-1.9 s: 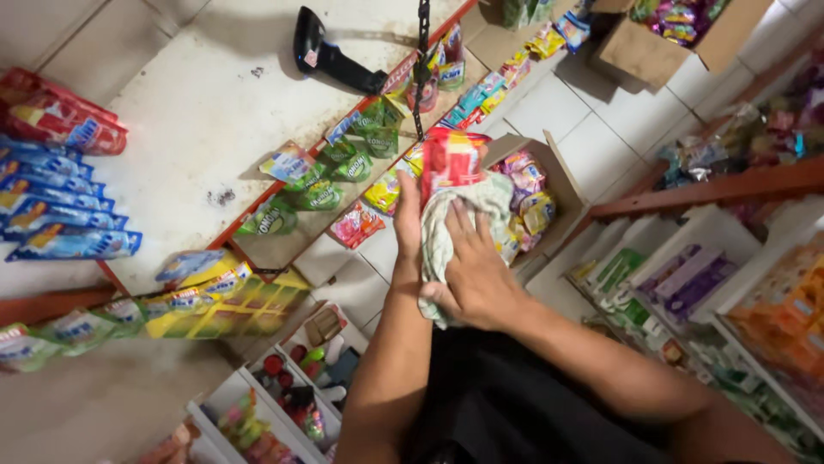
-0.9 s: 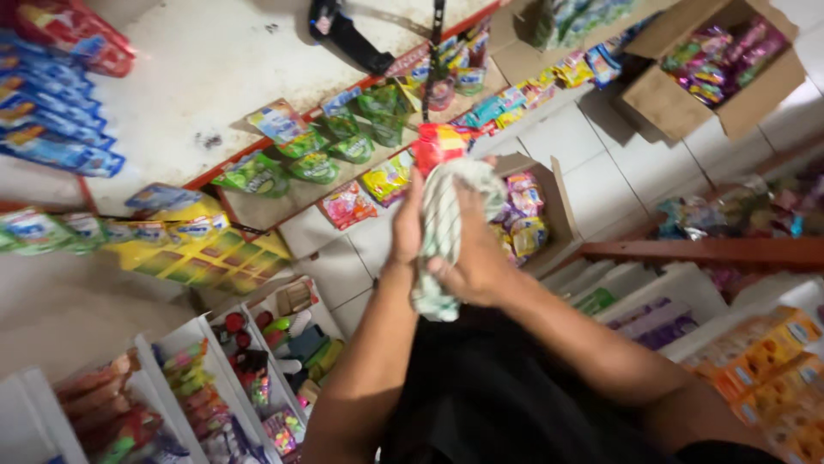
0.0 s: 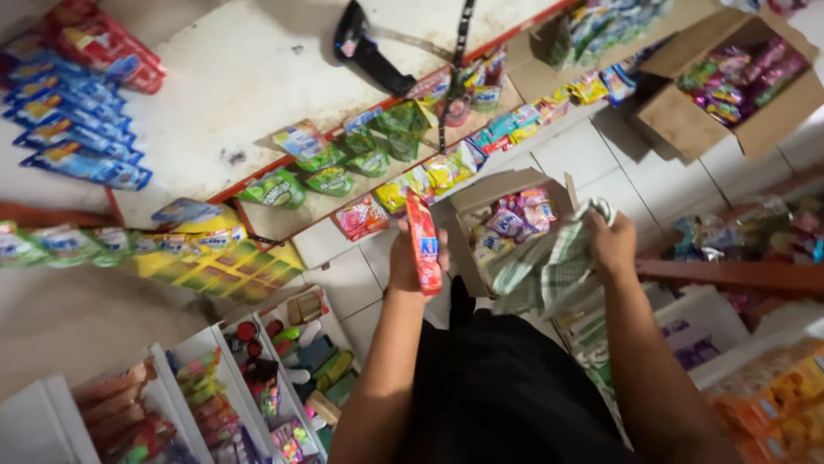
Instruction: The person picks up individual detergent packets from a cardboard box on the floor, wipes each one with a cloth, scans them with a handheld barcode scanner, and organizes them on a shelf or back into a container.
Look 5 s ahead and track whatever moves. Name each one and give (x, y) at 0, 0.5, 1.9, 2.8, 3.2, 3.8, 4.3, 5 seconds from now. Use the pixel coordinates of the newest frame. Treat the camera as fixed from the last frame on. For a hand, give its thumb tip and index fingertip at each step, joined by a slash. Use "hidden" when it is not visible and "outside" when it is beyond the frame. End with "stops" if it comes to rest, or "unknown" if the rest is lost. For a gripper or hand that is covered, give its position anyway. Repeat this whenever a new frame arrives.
red Klin detergent pouch: (424, 242) (364, 222) (305, 196) (335, 199) (356, 172) (352, 169) (216, 14) outside
green and white checked cloth: (554, 268) (512, 241) stops
black handheld barcode scanner: (366, 54) (366, 54) (301, 274) (351, 40) (358, 33) (314, 34) stops
left hand: (397, 217)/(425, 213) (311, 237)/(313, 208) (124, 274)/(173, 216) (187, 243)/(203, 226) (214, 217)/(223, 205) (244, 204)/(249, 196) (180, 249)/(188, 234) (181, 236)/(197, 226)
right hand: (591, 211)/(586, 219) (433, 118)/(443, 111) (338, 304)/(340, 289) (357, 75)/(375, 51) (375, 65)/(383, 31) (250, 185)/(253, 181) (84, 29)/(98, 38) outside

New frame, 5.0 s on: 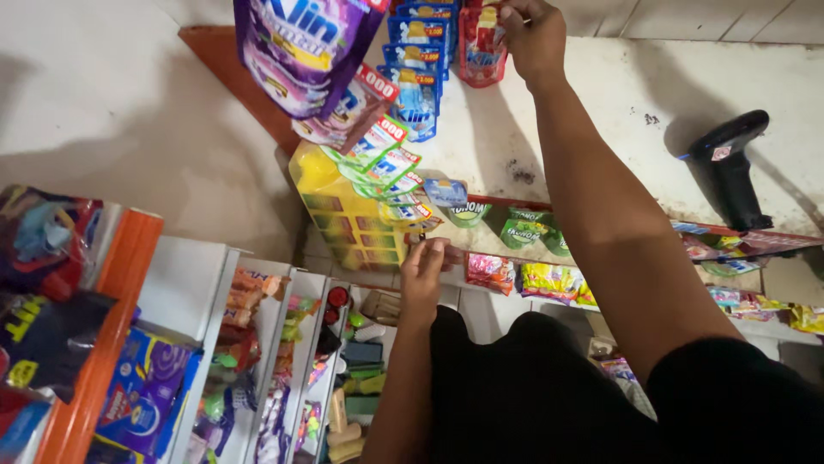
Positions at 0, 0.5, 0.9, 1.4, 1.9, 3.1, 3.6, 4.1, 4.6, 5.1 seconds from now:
red Klin detergent pouch: (482, 48) (485, 55) (403, 90) (403, 90) hidden hidden hidden hidden hidden hidden
red Klin detergent pouch: hidden hidden hidden hidden hidden (595, 415) (598, 409) (633, 437) (631, 425) (629, 413)
green and white checked cloth: (638, 403) (638, 403) (638, 403) (638, 403) (638, 403) (638, 403) (623, 444) (670, 448) (683, 455) (680, 456)
left hand: (439, 245)/(448, 243) (444, 250)/(453, 250) (541, 276)/(543, 282) outside (585, 438)/(580, 444) (584, 424)/(596, 413) (599, 409)/(599, 411) (616, 423)/(622, 436) (616, 418)/(623, 429) (615, 407)/(623, 426)
right hand: (504, 10)/(500, 14) (514, 16)/(527, 9) (578, 282)/(571, 279) outside (585, 449)/(575, 449) (595, 423)/(592, 420) (574, 455)/outside (620, 447)/(624, 445) (613, 427)/(628, 424) (612, 423)/(629, 420)

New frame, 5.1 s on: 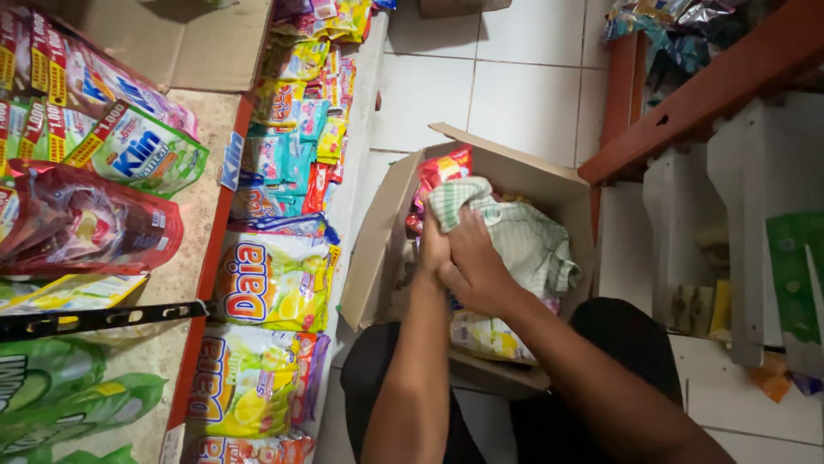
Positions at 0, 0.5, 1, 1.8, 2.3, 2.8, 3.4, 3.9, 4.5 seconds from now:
red Klin detergent pouch: (445, 173) (416, 169) (463, 198) (449, 188) (452, 183) (448, 202) (453, 194) (449, 187) (445, 190)
green and white checked cloth: (509, 235) (510, 235) (521, 228) (497, 231) (478, 197) (486, 199) (475, 200) (476, 197) (486, 215)
left hand: (432, 202)/(471, 187) (386, 207)/(440, 182) (459, 198)/(455, 177) (404, 207)/(468, 180) (461, 230)/(476, 204) (419, 206)/(468, 181) (421, 199)/(485, 183) (451, 201)/(480, 181) (429, 198)/(477, 177)
right hand: (453, 239)/(449, 195) (438, 266)/(429, 227) (497, 207)/(492, 204) (440, 292)/(434, 238) (451, 239)/(446, 214) (463, 279)/(465, 244) (439, 286)/(449, 255) (454, 278)/(470, 260) (491, 271)/(484, 263)

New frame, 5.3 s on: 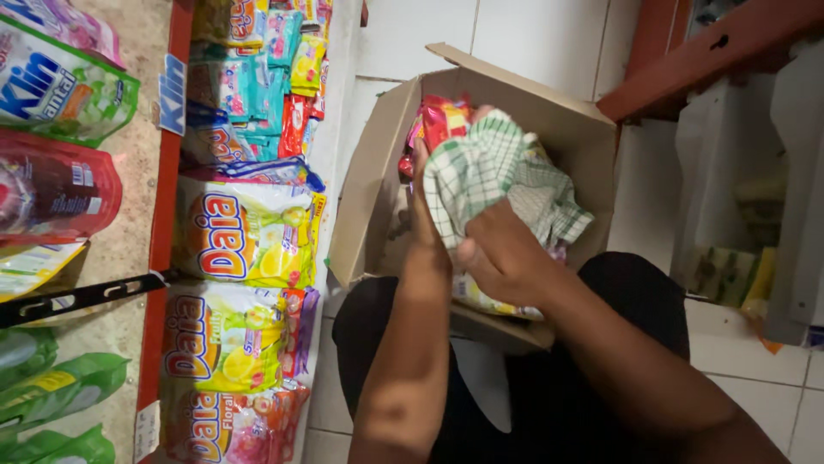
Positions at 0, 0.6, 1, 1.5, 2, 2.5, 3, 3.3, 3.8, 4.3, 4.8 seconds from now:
red Klin detergent pouch: (444, 126) (427, 128) (413, 114) (370, 156) (363, 156) (422, 153) (292, 276) hidden hidden hidden hidden
green and white checked cloth: (496, 180) (493, 165) (484, 178) (502, 195) (480, 200) hidden hidden hidden hidden hidden hidden
left hand: (420, 139)/(472, 118) (416, 151)/(482, 119) (364, 133)/(446, 101) (331, 145)/(378, 93) (324, 150)/(371, 110) (378, 128)/(389, 115) (273, 293)/(323, 200) unknown
right hand: (456, 236)/(443, 200) (434, 213)/(437, 170) (419, 248)/(419, 188) (522, 167)/(511, 169) (460, 218)/(459, 215) (460, 182)/(449, 190) (478, 194)/(436, 231) unknown

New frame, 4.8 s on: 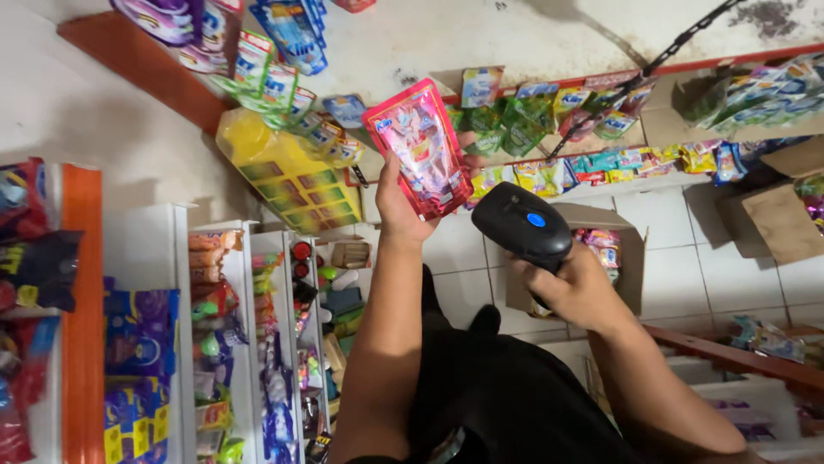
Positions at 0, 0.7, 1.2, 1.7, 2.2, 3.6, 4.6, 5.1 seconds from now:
red Klin detergent pouch: (420, 150) (417, 130) (430, 102) (442, 47) outside (468, 69) hidden hidden
green and white checked cloth: (569, 251) (569, 251) (569, 251) (569, 251) (569, 251) (569, 251) (583, 313) (609, 314)
black handheld barcode scanner: (523, 229) (588, 8) (568, 4) outside outside outside hidden hidden
left hand: (388, 152)/(441, 124) (412, 122)/(418, 108) (414, 91)/(419, 83) (415, 58)/(402, 42) (382, 209)/(385, 220) (576, 315)/(567, 324) (550, 292)/(544, 284) (543, 289)/(538, 285)
right hand: (523, 273)/(516, 258) (567, 42)/(595, 21) (558, 26)/(581, 3) outside/(458, 13) outside (594, 386)/(584, 385) (543, 334)/(546, 338) (590, 373)/(587, 373)

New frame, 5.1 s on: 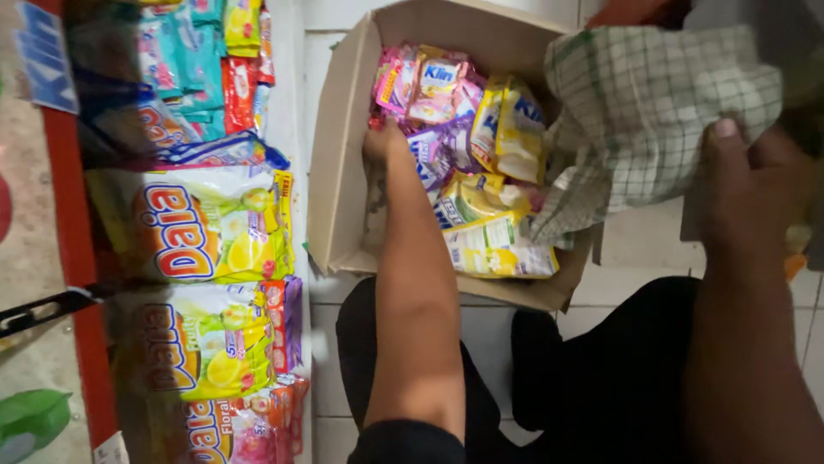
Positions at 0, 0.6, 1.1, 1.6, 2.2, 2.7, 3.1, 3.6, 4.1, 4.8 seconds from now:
red Klin detergent pouch: (377, 122) (381, 113) (373, 154) (441, 196) (488, 195) (529, 193) (564, 192) (526, 187) (458, 207) (460, 179)
green and white checked cloth: (650, 122) (676, 105) outside (574, 283) (501, 221) (524, 226) (564, 256) (558, 271) (535, 301) (533, 280)
left hand: (391, 118)/(382, 126) (385, 105)/(378, 108) (331, 136)/(355, 109) (450, 210)/(477, 190) (453, 212)/(492, 184) (457, 223)/(505, 187) (575, 236)/(541, 187) (537, 206)/(542, 222) (419, 190)/(447, 175) (463, 215)/(486, 188)
right hand: (716, 130)/(704, 133) (757, 107)/(735, 109) outside (555, 270)/(551, 262) (484, 212)/(485, 179) (490, 235)/(494, 187) (600, 178)/(590, 178) (570, 219)/(553, 210) (527, 252)/(523, 249) (490, 299)/(492, 232)

